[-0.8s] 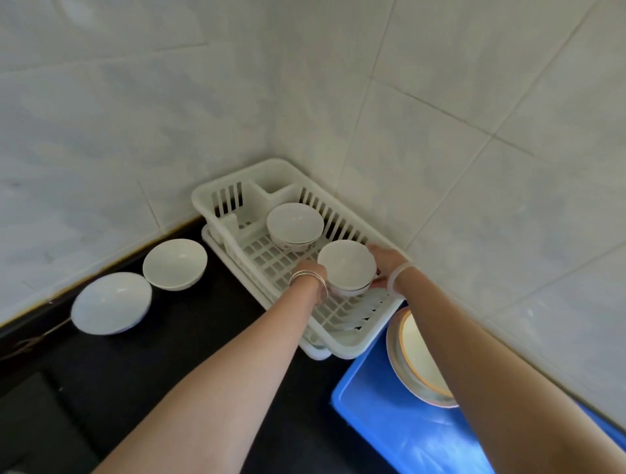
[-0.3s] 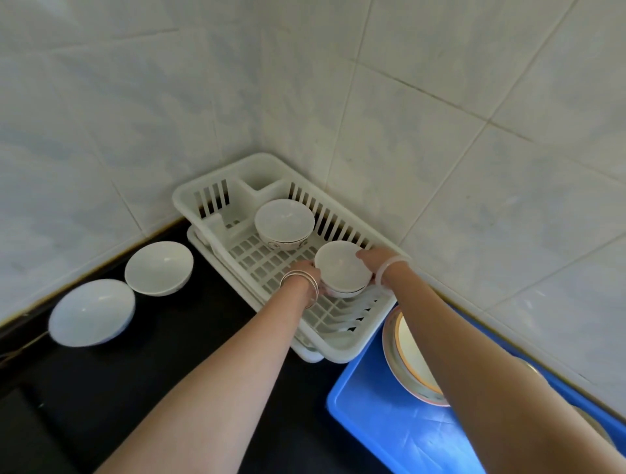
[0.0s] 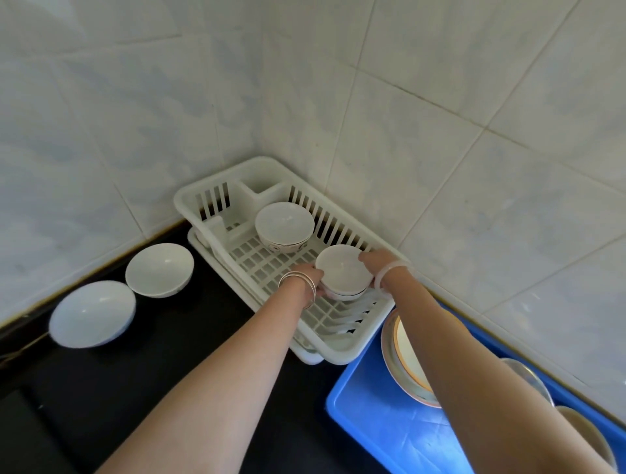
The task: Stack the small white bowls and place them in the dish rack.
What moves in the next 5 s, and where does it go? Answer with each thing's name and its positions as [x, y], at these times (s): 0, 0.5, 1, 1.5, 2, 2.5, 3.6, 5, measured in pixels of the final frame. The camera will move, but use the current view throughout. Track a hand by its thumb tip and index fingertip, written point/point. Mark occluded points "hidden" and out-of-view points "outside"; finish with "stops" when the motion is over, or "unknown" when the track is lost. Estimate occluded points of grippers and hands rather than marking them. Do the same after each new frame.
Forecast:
small white bowl: [159, 270] [159, 270] [159, 270] [162, 268] [96, 295] [94, 309] [268, 236] [280, 269]
shallow bluish-white bowl: [92, 314] [92, 314] [92, 314] [100, 315] [101, 324] [105, 321] [272, 249] [279, 279]
left hand: [322, 275]/[322, 269] [260, 251]/[262, 242] [97, 334]/[62, 317] [80, 343]/[52, 330] [50, 336]/[63, 326] [68, 332]/[63, 323] [240, 240]/[246, 231] [266, 235]/[270, 241]
right hand: [358, 255]/[357, 265] [298, 254]/[291, 257] [182, 287]/[198, 281] [182, 285]/[178, 284] [133, 289]/[134, 289] [129, 301]/[136, 301] [300, 243]/[295, 247] [320, 265]/[313, 270]

